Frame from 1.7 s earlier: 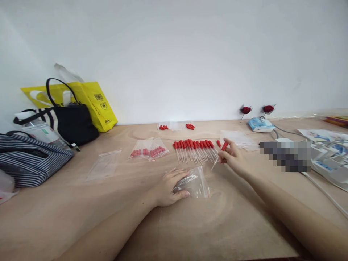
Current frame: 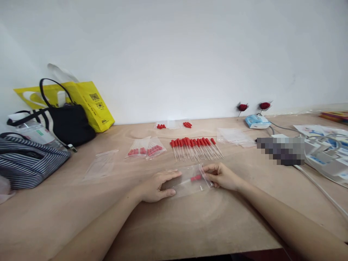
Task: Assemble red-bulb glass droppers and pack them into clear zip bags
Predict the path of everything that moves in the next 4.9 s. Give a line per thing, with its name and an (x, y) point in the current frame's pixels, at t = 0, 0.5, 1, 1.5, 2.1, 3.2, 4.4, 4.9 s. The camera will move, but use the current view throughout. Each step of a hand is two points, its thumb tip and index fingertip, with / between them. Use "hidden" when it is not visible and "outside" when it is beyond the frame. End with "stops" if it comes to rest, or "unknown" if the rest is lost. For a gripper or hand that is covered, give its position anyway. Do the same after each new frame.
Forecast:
red-bulb glass dropper: (216, 147) (217, 148) (219, 157) (204, 173) (190, 179) stops
red-bulb glass dropper: hidden hidden (212, 147) (212, 147) (212, 147) (219, 147) (189, 176) (190, 177)
right hand: (202, 175)/(200, 175) (213, 145)/(215, 144) (218, 153)/(223, 143) (211, 171)/(210, 169) (207, 175)/(209, 178) (216, 148)/(223, 135) (200, 173)/(197, 178) (210, 143)/(211, 144)

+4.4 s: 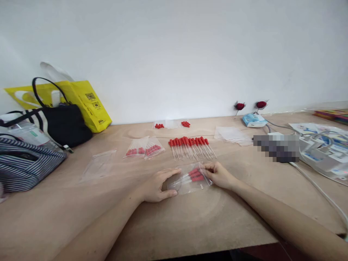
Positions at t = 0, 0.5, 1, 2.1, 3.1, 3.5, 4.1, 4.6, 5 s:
red-bulb glass dropper: (210, 147) (210, 147) (215, 144) (211, 162) (189, 171) (188, 174) stops
red-bulb glass dropper: hidden hidden hidden (208, 147) (208, 147) (208, 147) (211, 146) (222, 143) (214, 155)
right hand: (199, 172)/(196, 177) (208, 142)/(210, 143) (208, 139)/(210, 141) (210, 160)/(215, 158) (197, 166)/(199, 167) (197, 171)/(200, 169) (210, 148)/(211, 145) (220, 145)/(223, 133) (211, 154)/(221, 147)

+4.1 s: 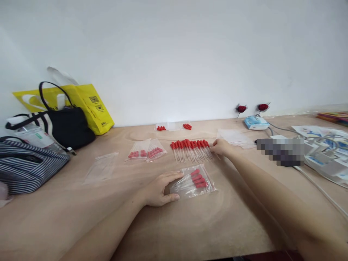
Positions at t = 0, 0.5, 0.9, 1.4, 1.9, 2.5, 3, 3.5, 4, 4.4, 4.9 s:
clear zip bag: (192, 183) (193, 183) (193, 182) (193, 182) (193, 182) (192, 181) (192, 182) (181, 195) (148, 156) (148, 149) (147, 150)
red-bulb glass dropper: (194, 188) (194, 188) (194, 188) (194, 188) (194, 188) (194, 188) (194, 188) (190, 203) (158, 154) hidden hidden
red-bulb glass dropper: (192, 184) (192, 184) (192, 184) (192, 184) (192, 184) (192, 184) (192, 184) (187, 200) (154, 154) hidden hidden
red-bulb glass dropper: (191, 180) (191, 180) (191, 180) (191, 180) (191, 180) (191, 180) (191, 180) (184, 197) (150, 154) hidden hidden
red-bulb glass dropper: (189, 176) (189, 176) (189, 176) (189, 176) (189, 176) (189, 176) (189, 176) (181, 194) (145, 154) hidden hidden
red-bulb glass dropper: (213, 149) (224, 145) (216, 158) (212, 161) (202, 170) (190, 175) (189, 175) (177, 190) (141, 154) hidden hidden
left hand: (178, 198)/(184, 175) (178, 198)/(185, 176) (178, 198)/(184, 175) (178, 198)/(185, 175) (178, 197)/(184, 174) (179, 197)/(185, 174) (181, 197)/(186, 174) (189, 192)/(189, 170) (149, 150)/(147, 145) (144, 150)/(144, 150) (112, 170)/(106, 164)
right hand: (211, 150)/(212, 147) (222, 147)/(225, 135) (214, 157)/(223, 149) (214, 157)/(220, 154) (205, 165)/(209, 166) (198, 167)/(202, 161) (202, 171)/(206, 174) (194, 178)/(197, 179) (199, 176)/(200, 173) stops

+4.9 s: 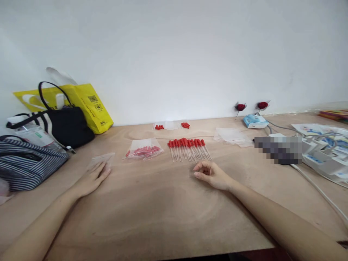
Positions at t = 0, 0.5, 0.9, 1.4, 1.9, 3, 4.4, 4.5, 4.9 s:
clear zip bag: (100, 165) (159, 197) (180, 181) (179, 179) (180, 176) (180, 174) (187, 178) stops
red-bulb glass dropper: (206, 149) (206, 149) (206, 149) (206, 149) (206, 149) hidden (186, 181) (186, 180) (190, 175)
left hand: (109, 169)/(104, 163) (154, 214)/(164, 206) (182, 188)/(187, 175) (183, 191)/(187, 171) (178, 190)/(181, 168) (178, 189)/(182, 171) (185, 194)/(187, 169) (184, 191)/(187, 168) (175, 188)/(179, 174)
right hand: (194, 175)/(196, 173) (194, 178)/(194, 180) (198, 181)/(196, 182) (201, 205)/(186, 185) (203, 198)/(189, 171) unknown

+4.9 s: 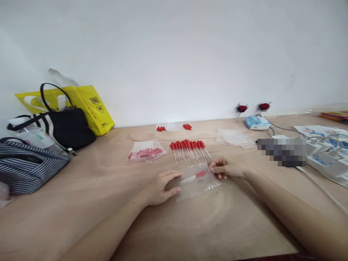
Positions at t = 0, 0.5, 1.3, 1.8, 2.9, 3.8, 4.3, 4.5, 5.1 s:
red-bulb glass dropper: (206, 150) (206, 150) (222, 160) (223, 162) (207, 174) (195, 178) stops
red-bulb glass dropper: hidden hidden (207, 151) (207, 151) (207, 151) (207, 151) (217, 148) (224, 154) (207, 169)
left hand: (179, 191)/(183, 176) (180, 197)/(186, 180) stops
right hand: (210, 169)/(212, 171) (200, 146)/(205, 147) (224, 155)/(225, 150) (224, 157)/(228, 155) (210, 175)/(208, 175) (210, 152)/(212, 151) (213, 146)/(213, 139) (221, 152)/(224, 142) (211, 165)/(212, 166)

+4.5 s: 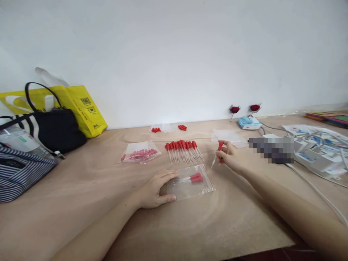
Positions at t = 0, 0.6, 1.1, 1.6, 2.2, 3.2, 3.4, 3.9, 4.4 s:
red-bulb glass dropper: (217, 153) (201, 169) (188, 176) stops
red-bulb glass dropper: (198, 150) (198, 150) (198, 150) (198, 150) (202, 150) (204, 166) (200, 168) (188, 172) (188, 172)
right hand: (215, 152)/(218, 142) (205, 165)/(206, 166) (200, 173)/(200, 178) (196, 145)/(198, 146) (199, 149)/(199, 146) (208, 163)/(211, 161) (203, 167)/(206, 166) (199, 168)/(199, 167) (201, 164)/(201, 165)

